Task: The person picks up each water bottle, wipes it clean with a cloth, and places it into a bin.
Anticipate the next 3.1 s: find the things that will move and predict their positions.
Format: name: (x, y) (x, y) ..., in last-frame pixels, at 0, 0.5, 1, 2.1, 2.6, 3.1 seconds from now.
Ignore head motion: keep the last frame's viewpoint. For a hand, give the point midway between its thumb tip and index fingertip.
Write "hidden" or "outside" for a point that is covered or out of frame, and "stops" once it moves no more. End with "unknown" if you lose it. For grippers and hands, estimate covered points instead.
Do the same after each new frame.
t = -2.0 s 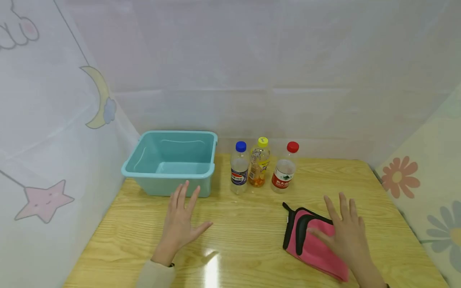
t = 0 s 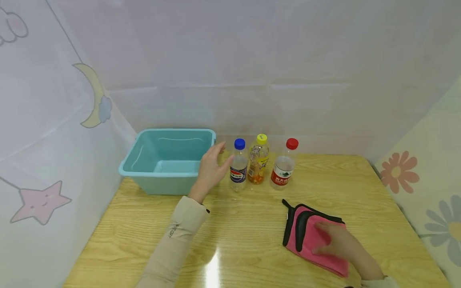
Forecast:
clear Pepsi bottle with blue cap: (238, 166) (238, 166) (238, 165) (240, 175) (243, 185) (247, 195)
pink cloth with black trim: (316, 238) (316, 238) (315, 237) (318, 233) (315, 229) (307, 221)
left hand: (235, 149) (241, 149) (243, 151) (246, 163) (250, 174) (254, 185)
right hand: (318, 240) (313, 242) (314, 239) (323, 227) (318, 223) (313, 219)

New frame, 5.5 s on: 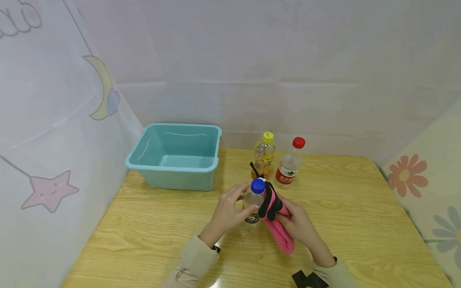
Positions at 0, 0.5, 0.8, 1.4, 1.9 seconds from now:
pink cloth with black trim: (277, 218) (272, 221) (270, 226) (268, 228) (273, 226)
right hand: (278, 205) (275, 208) (273, 212) (272, 215) (278, 213)

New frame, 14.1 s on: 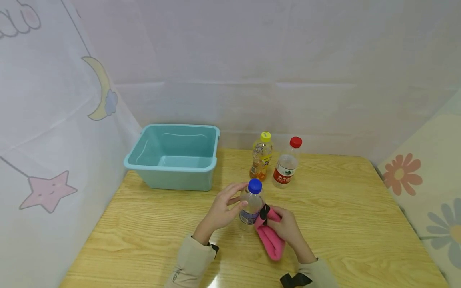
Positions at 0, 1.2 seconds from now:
pink cloth with black trim: (269, 230) (278, 222)
right hand: (269, 215) (282, 211)

